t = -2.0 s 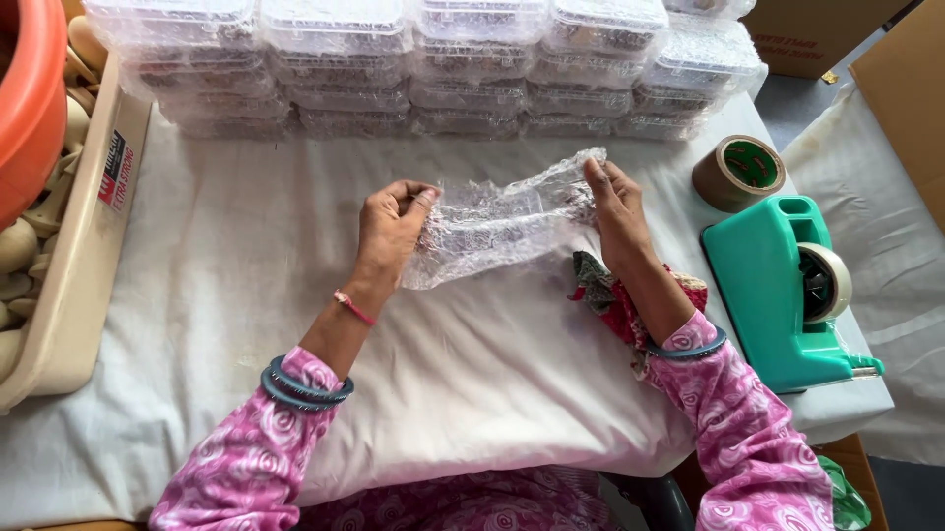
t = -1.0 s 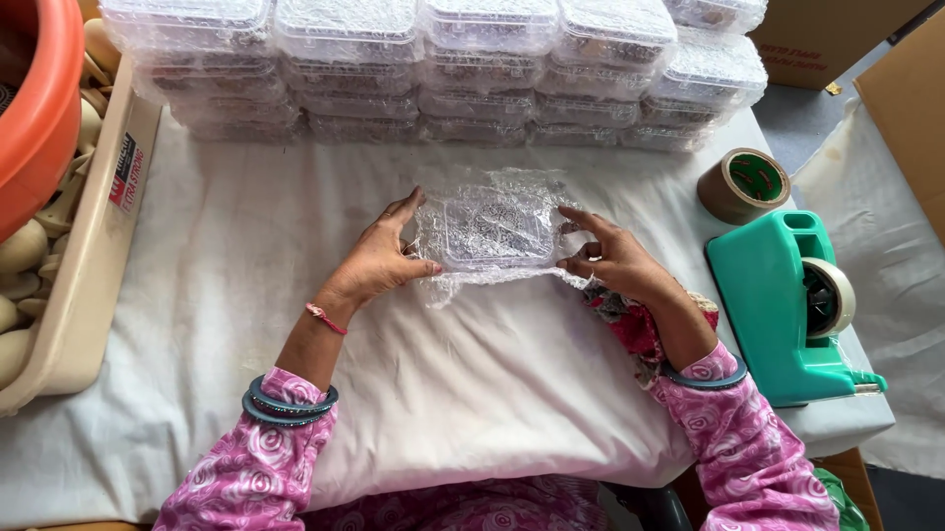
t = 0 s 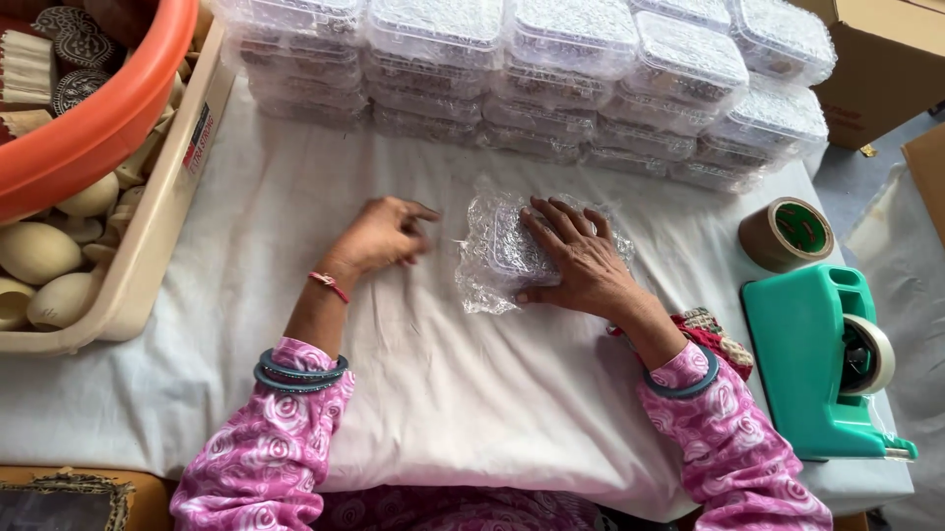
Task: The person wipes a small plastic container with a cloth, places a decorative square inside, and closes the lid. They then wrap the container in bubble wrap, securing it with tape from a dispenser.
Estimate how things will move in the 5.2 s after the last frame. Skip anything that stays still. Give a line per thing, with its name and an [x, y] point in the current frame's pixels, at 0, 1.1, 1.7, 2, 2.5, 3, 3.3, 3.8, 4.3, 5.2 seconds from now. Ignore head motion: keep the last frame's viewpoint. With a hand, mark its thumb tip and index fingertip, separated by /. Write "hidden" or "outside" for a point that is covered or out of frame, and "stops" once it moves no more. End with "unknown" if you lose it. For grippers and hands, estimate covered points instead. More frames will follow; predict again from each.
small bubble wrap piece: [524, 251] [801, 298] [760, 528] [746, 522] hidden hidden hidden hidden hidden hidden
left hand: [428, 244]/[441, 217] [513, 267]/[521, 221] [490, 277]/[506, 234] [490, 279]/[506, 237] [498, 276]/[511, 237] [482, 276]/[496, 232] [493, 272]/[509, 232] [500, 269]/[513, 229] [510, 269]/[531, 225] [642, 381]/[652, 255]
right hand: [520, 309]/[524, 210] [884, 342]/[905, 314] outside outside [788, 484]/[813, 484] [864, 525]/[871, 515] [769, 461]/[781, 463] [858, 494]/[857, 490] [853, 471]/[853, 473] [825, 338]/[826, 337]

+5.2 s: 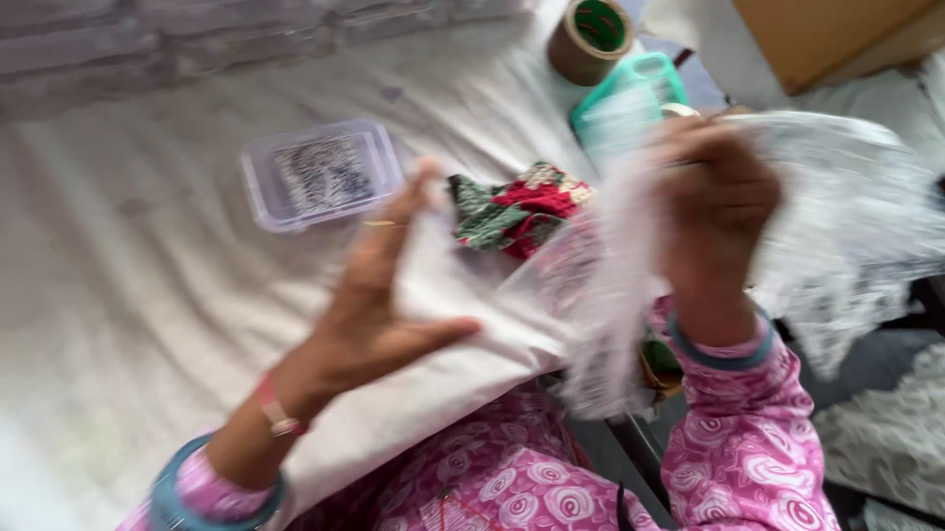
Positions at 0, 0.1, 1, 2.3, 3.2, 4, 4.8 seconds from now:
large bubble wrap sheet: [620, 265] [495, 261] [430, 213] [377, 284] [310, 239] [238, 175] [263, 186]
whitish crumpled plastic wrap: [842, 221] [704, 224] [672, 250] [633, 263] [635, 269] [672, 303] [698, 277]
left hand: [472, 315]/[421, 172] [508, 313]/[463, 180] [364, 257]/[349, 191] [329, 222]/[347, 176] [216, 197]/[263, 150] [189, 189]/[182, 155] [193, 191]/[220, 162]
right hand: [623, 183]/[624, 181] [515, 205]/[509, 191] [672, 222]/[681, 198] [477, 254]/[469, 195] [401, 333]/[387, 252] [727, 332]/[745, 281] [705, 291]/[718, 272]

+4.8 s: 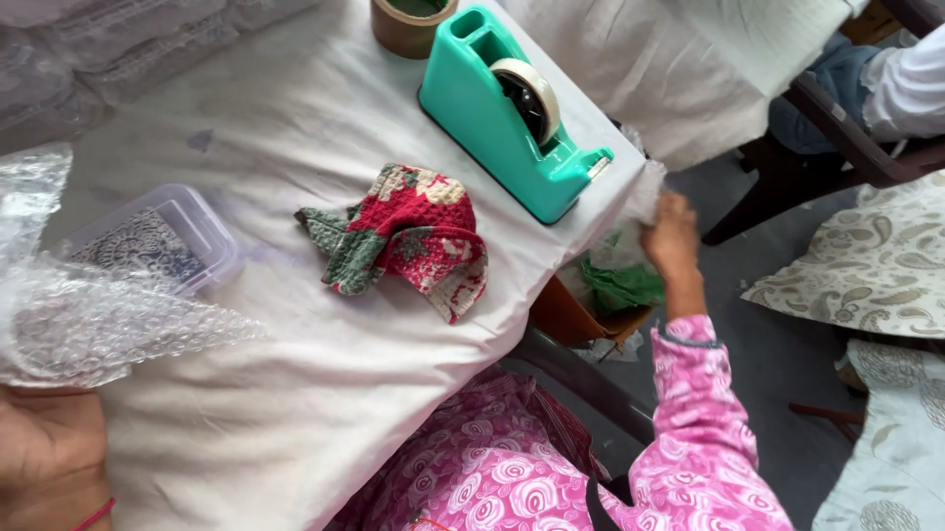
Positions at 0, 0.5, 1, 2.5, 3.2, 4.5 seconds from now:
large bubble wrap sheet: [81, 295] [92, 269] [122, 250] [138, 281] [169, 349] [103, 261]
left hand: outside/[13, 286] [13, 314]/[22, 289] [64, 299]/[82, 271] [15, 354]/outside [116, 328]/[47, 219] outside
right hand: [640, 228]/[648, 205] [578, 241]/[587, 224] [506, 241]/[484, 203] [231, 124]/[191, 126] [194, 275]/[108, 213] [246, 50]/[248, 75]

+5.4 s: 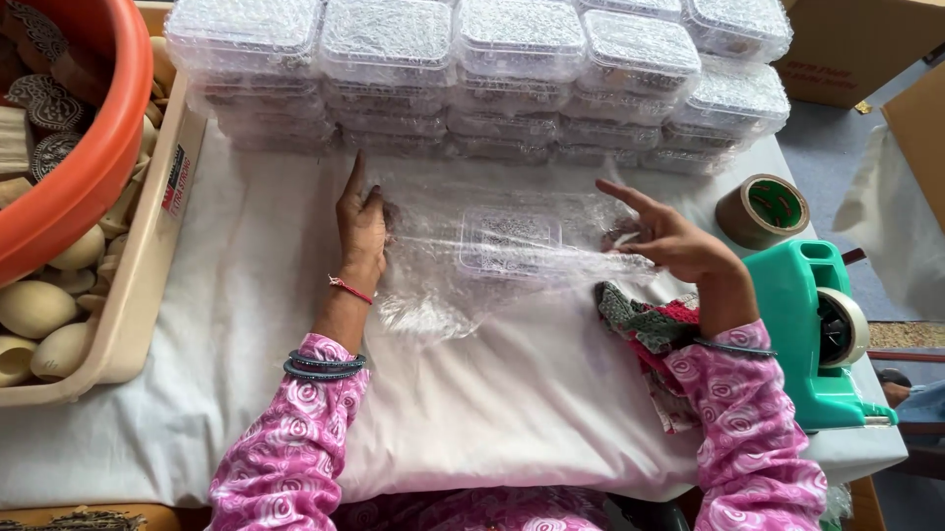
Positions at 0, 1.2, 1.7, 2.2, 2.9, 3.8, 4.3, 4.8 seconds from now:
large bubble wrap sheet: [502, 248] [515, 272] [515, 271] [510, 277] [515, 261] [512, 262] [520, 251] [526, 236]
left hand: [381, 191]/[367, 153] [585, 336]/[586, 337] [573, 311]/[571, 299] [499, 291]/[473, 199] [515, 263]/[509, 186] [490, 254]/[476, 185] [398, 198]/[410, 209] [500, 330]/[524, 258]
right hand: [616, 248]/[607, 178] [610, 219]/[602, 203] [620, 227]/[615, 199] [521, 256]/[516, 204] [548, 222]/[546, 186] [571, 257]/[577, 203] [627, 195]/[609, 205] [563, 357]/[544, 297]

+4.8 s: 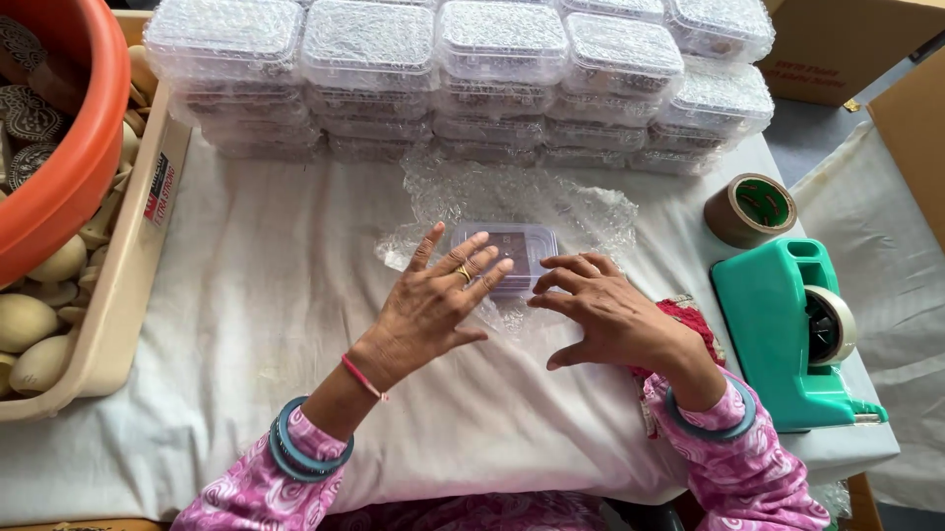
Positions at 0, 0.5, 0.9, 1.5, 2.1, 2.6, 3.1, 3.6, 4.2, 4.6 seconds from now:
large bubble wrap sheet: [509, 243] [509, 239] [502, 239] [504, 242] [499, 242] [495, 237] [484, 255] [479, 253] [481, 254] [472, 255]
left hand: [486, 338]/[508, 265] [455, 253]/[448, 252] [391, 211]/[392, 206] [520, 322]/[525, 274] [526, 326]/[524, 272] [523, 323]/[525, 271] [505, 295]/[525, 267] [504, 295]/[525, 270] [507, 296]/[524, 272] [500, 292]/[518, 267]
right hand: [549, 364]/[529, 304] [553, 257]/[550, 253] [553, 252]/[557, 257] [554, 253]/[570, 267] [586, 218]/[588, 210] [528, 191]/[541, 173] [523, 241]/[518, 234] [517, 244]/[518, 223] [479, 211]/[497, 204] [492, 248]/[481, 250]

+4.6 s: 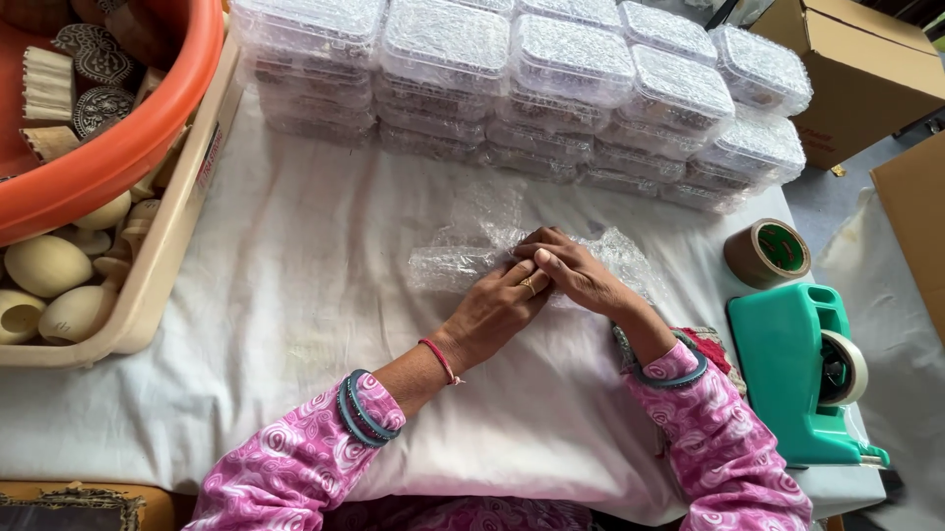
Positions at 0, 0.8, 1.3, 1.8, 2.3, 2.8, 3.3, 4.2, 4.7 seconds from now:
large bubble wrap sheet: [509, 258] [522, 260] [528, 261] [529, 266] [528, 265] [527, 267] [525, 265] [540, 268] [540, 271]
left hand: [531, 298]/[553, 275] [525, 301]/[512, 260] [526, 300]/[513, 274] [525, 300]/[516, 271] [523, 302]/[518, 270] [399, 265]/[359, 247] [469, 274]/[477, 262] [513, 296]/[534, 254] [513, 306]/[516, 262]
right hand: [536, 254]/[517, 254] [591, 244]/[574, 231] [590, 264]/[589, 233] [623, 272]/[620, 266] [577, 281]/[577, 241] [530, 308]/[528, 251] [529, 309]/[526, 252] [529, 308]/[528, 262] [528, 309]/[539, 245]

